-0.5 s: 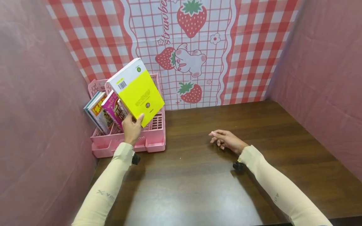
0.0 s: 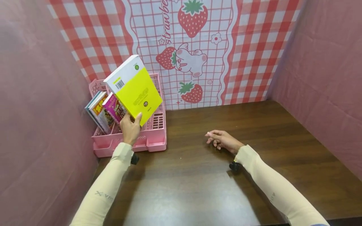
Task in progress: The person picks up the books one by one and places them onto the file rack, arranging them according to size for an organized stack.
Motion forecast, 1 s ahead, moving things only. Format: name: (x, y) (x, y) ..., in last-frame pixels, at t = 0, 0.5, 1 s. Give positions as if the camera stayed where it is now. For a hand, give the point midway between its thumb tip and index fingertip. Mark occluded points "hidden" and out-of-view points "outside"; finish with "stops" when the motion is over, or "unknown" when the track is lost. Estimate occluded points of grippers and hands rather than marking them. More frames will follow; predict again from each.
right hand: (210, 134) (194, 137) unknown

